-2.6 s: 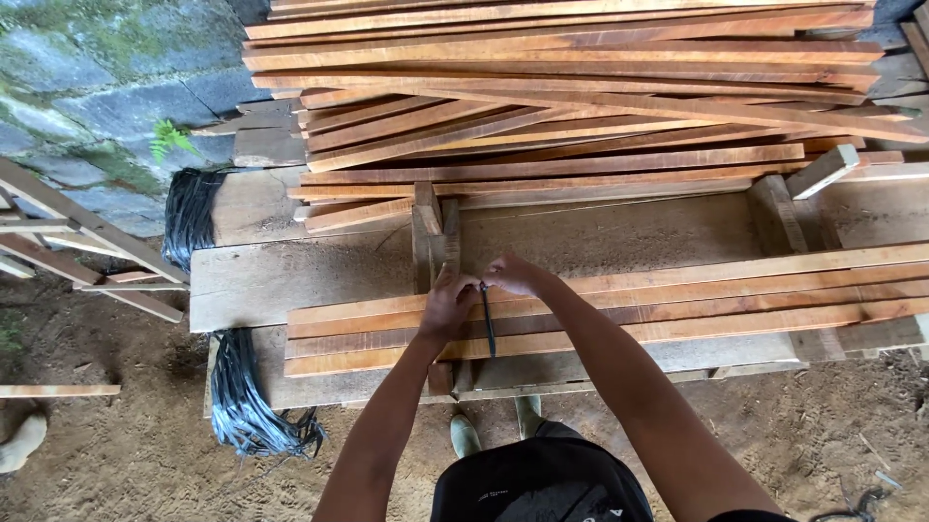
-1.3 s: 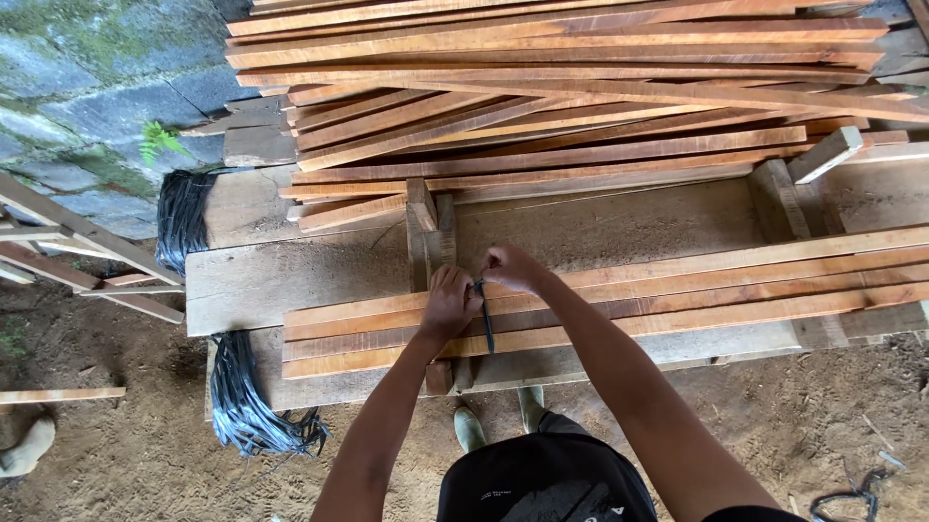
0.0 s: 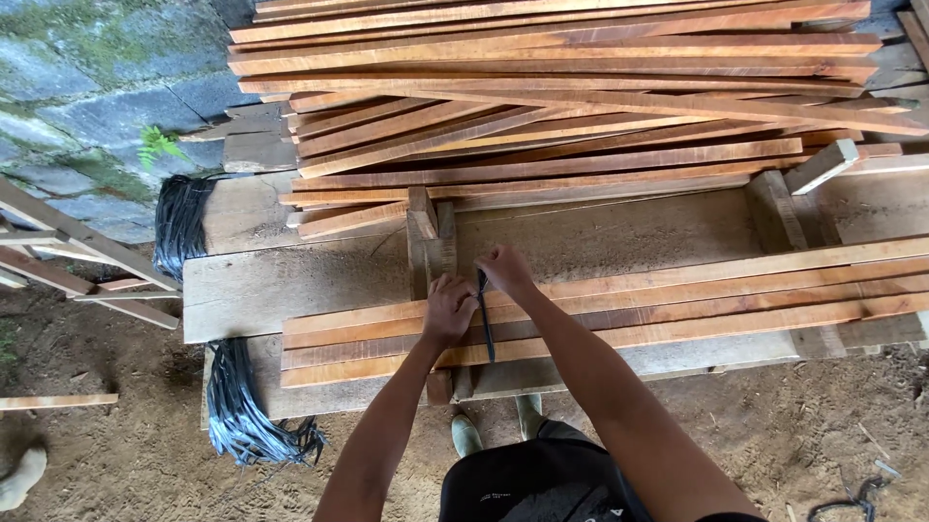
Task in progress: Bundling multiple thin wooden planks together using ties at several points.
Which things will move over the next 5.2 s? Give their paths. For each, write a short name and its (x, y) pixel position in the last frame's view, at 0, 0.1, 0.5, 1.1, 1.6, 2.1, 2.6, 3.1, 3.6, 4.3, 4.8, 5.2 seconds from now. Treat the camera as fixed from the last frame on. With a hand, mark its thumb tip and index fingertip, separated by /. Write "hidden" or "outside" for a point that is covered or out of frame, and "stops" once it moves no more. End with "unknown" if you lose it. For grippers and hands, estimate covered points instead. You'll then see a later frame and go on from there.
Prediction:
left hand: (475, 293)/(475, 300) (476, 297)/(474, 305) (472, 306)/(471, 310) (448, 290)/(455, 291) (432, 314)/(418, 289) (423, 338)/(414, 307) (425, 336)/(414, 305) (434, 343)/(423, 300) (374, 366)/(366, 313) (294, 343)/(274, 348) (284, 344)/(276, 349) (274, 340)/(277, 332)
right hand: (483, 260)/(492, 266) (481, 260)/(493, 264) (473, 266)/(477, 268) (482, 256)/(493, 260) (489, 304)/(501, 280) (498, 303)/(512, 274) (503, 302)/(516, 275) (488, 298)/(512, 270) (422, 313)/(441, 286) (432, 316)/(454, 293) (428, 318)/(452, 295) (426, 316)/(447, 296)

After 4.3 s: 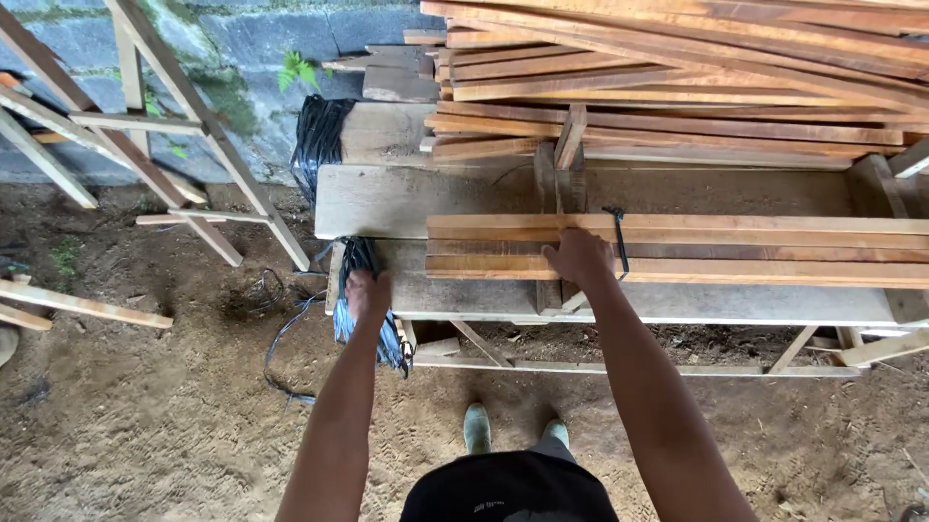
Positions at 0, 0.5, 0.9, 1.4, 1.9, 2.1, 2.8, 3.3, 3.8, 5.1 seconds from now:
black plastic tie strip: hidden hidden (362, 253) (492, 207) (568, 187) (614, 174) (713, 174) (716, 158) (773, 150) (853, 169)
left hand: (388, 274)/(367, 277) (385, 269)/(372, 276) (389, 255)/(389, 251) (492, 232)/(492, 232) (584, 257)/(583, 254) (614, 221)/(612, 208) (657, 151)/(665, 147) (652, 137)/(660, 135) (767, 151)/(774, 148) (810, 163)/(818, 169)
right hand: (547, 246)/(562, 234) (544, 246)/(561, 235) (542, 245)/(556, 235) (537, 238)/(551, 239) (585, 226)/(580, 227) (648, 211)/(642, 214) (827, 210)/(823, 215) (838, 195)/(832, 195) (775, 169)/(778, 143) outside

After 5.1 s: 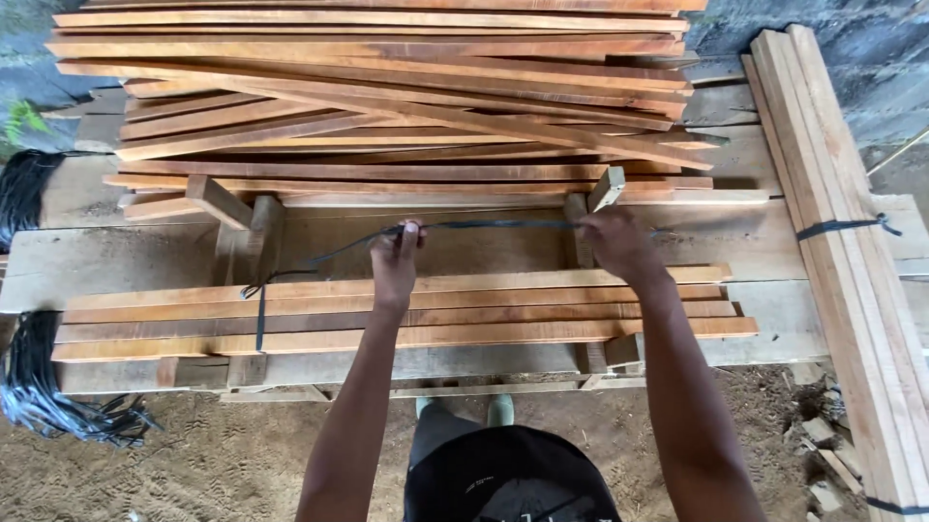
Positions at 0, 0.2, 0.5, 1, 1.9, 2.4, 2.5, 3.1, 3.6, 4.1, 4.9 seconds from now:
black plastic tie strip: (472, 223) (496, 240) (519, 247) (560, 242) (540, 256) (538, 257) (537, 255) (534, 253) (546, 262) (603, 266) (534, 307)
left hand: (413, 223)/(424, 229) (451, 231)/(458, 232) (477, 236)/(486, 238) (474, 241)/(467, 246) (492, 340)/(504, 278) (513, 372)/(520, 337) (509, 371)/(510, 370) (517, 328)/(512, 317) (514, 339)/(511, 333) (519, 352)/(522, 347) (504, 366)/(512, 353)
right hand: (585, 230)/(576, 225) (531, 253)/(532, 220) (504, 254)/(501, 239) (534, 231)/(532, 230) (530, 255)/(532, 254) (523, 259)/(520, 257) (524, 259)/(521, 258) (522, 258)/(518, 262) (523, 263)/(525, 269) (526, 258)/(532, 264) (540, 353)/(542, 331)

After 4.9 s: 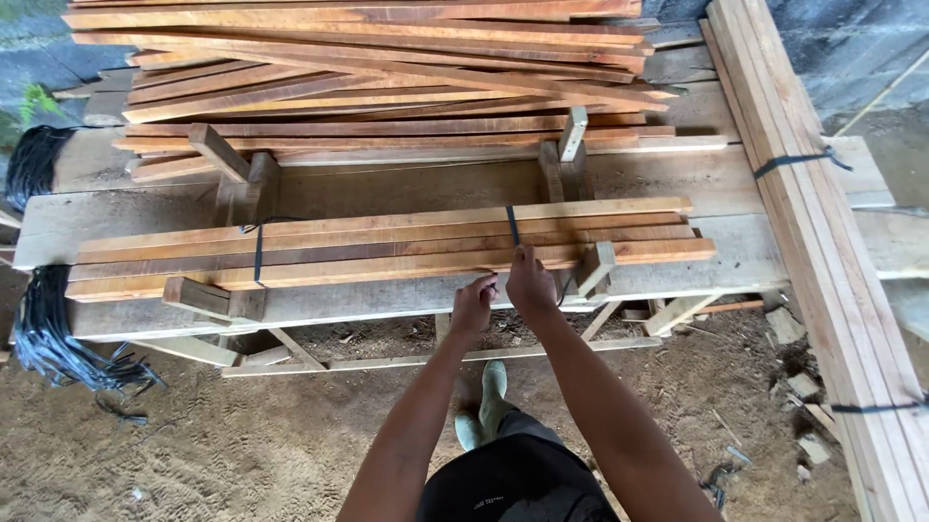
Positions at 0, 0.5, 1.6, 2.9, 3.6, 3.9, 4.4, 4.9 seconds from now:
black plastic tie strip: (514, 232) (514, 239) (527, 206) (541, 209) (538, 214) (538, 215) (538, 212) (532, 217)
left hand: (490, 288)/(497, 277) (500, 338)/(510, 325) (521, 226)/(524, 224) (541, 189)/(540, 203) (545, 189)/(532, 193) (546, 193)/(539, 195) (545, 196)/(541, 193) (539, 195)/(536, 192)
right hand: (522, 272)/(522, 254) (519, 258)/(515, 249) (538, 176)/(537, 179) (538, 193)/(546, 199) (545, 190)/(547, 193) (550, 193)/(547, 192) (551, 195)/(551, 188) (551, 192)/(544, 188)

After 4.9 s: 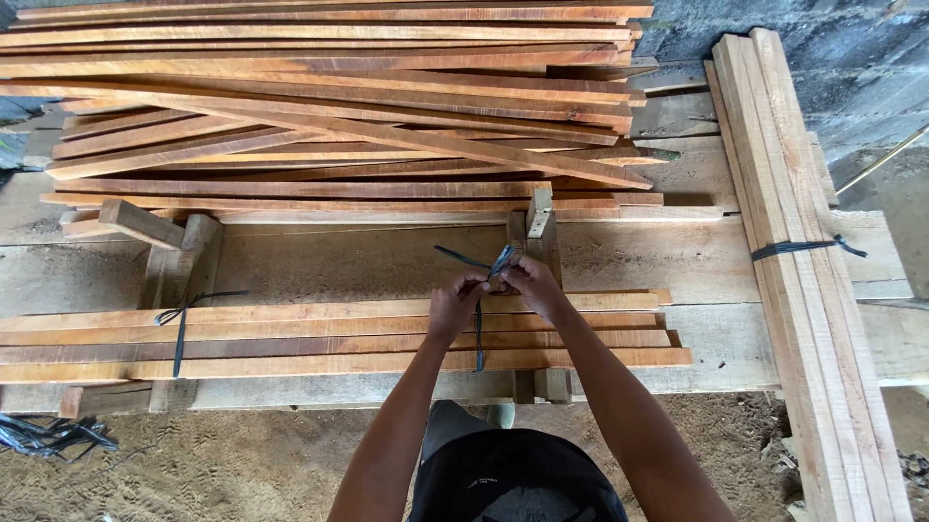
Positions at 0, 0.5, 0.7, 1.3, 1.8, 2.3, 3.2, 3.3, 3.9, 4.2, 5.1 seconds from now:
black plastic tie strip: (479, 303) (476, 305) (482, 305) (486, 316) (484, 320) (489, 313) (492, 310) (493, 311) (502, 300) stops
left hand: (484, 283)/(484, 278) (487, 285)/(485, 279) (491, 295)/(481, 285) (486, 292)/(494, 298) (490, 288)/(494, 305) (492, 275)/(496, 297) (491, 287)/(491, 303) (494, 294)/(489, 310) (493, 274)/(489, 286) stops
right hand: (503, 273)/(497, 266) (489, 282)/(485, 281) (497, 270)/(494, 271) (506, 286)/(504, 284) (504, 287)/(504, 289) (507, 281)/(500, 277) (500, 280)/(503, 277) (498, 285)/(502, 283) (506, 245)/(513, 255) (503, 249)/(503, 251) (503, 246)/(510, 247)

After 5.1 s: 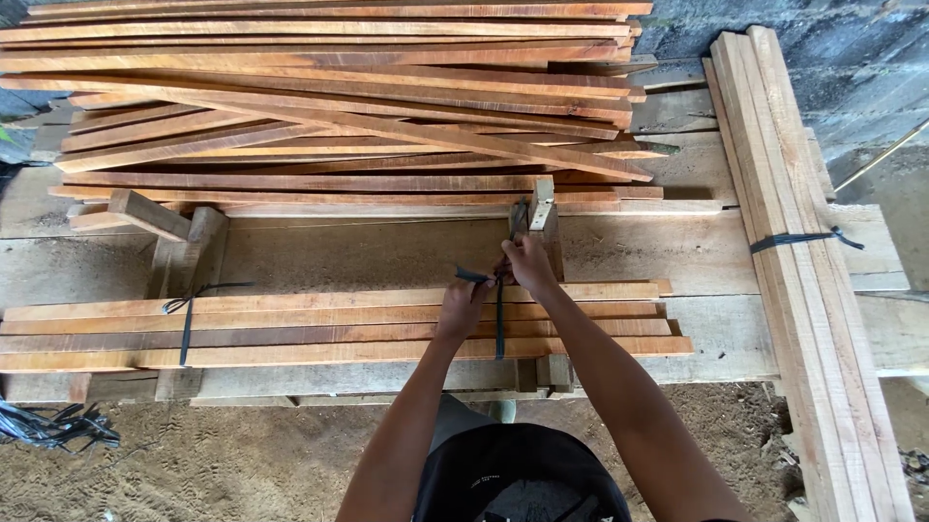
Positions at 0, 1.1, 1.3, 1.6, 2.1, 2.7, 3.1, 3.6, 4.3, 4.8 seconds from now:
black plastic tie strip: (499, 293) (501, 290) (498, 291) (498, 292) (493, 300) (496, 291) (489, 296) (500, 300) (503, 312) (513, 310)
left hand: (490, 277)/(487, 286) (493, 279)/(491, 293) (488, 269)/(497, 281) (489, 294)/(498, 297) (487, 302)/(496, 312) (499, 299)/(503, 314) (488, 293)/(496, 308) (502, 300)/(505, 315) (491, 303)/(503, 321) (513, 308)/(521, 326)
right hand: (504, 242)/(511, 244) (500, 257)/(505, 262) (502, 256)/(508, 261) (500, 257)/(507, 260) (491, 256)/(499, 257) (493, 237)/(508, 242) (479, 239)/(488, 251) (472, 243)/(482, 258) (486, 250)/(491, 266) (492, 241)/(500, 261)

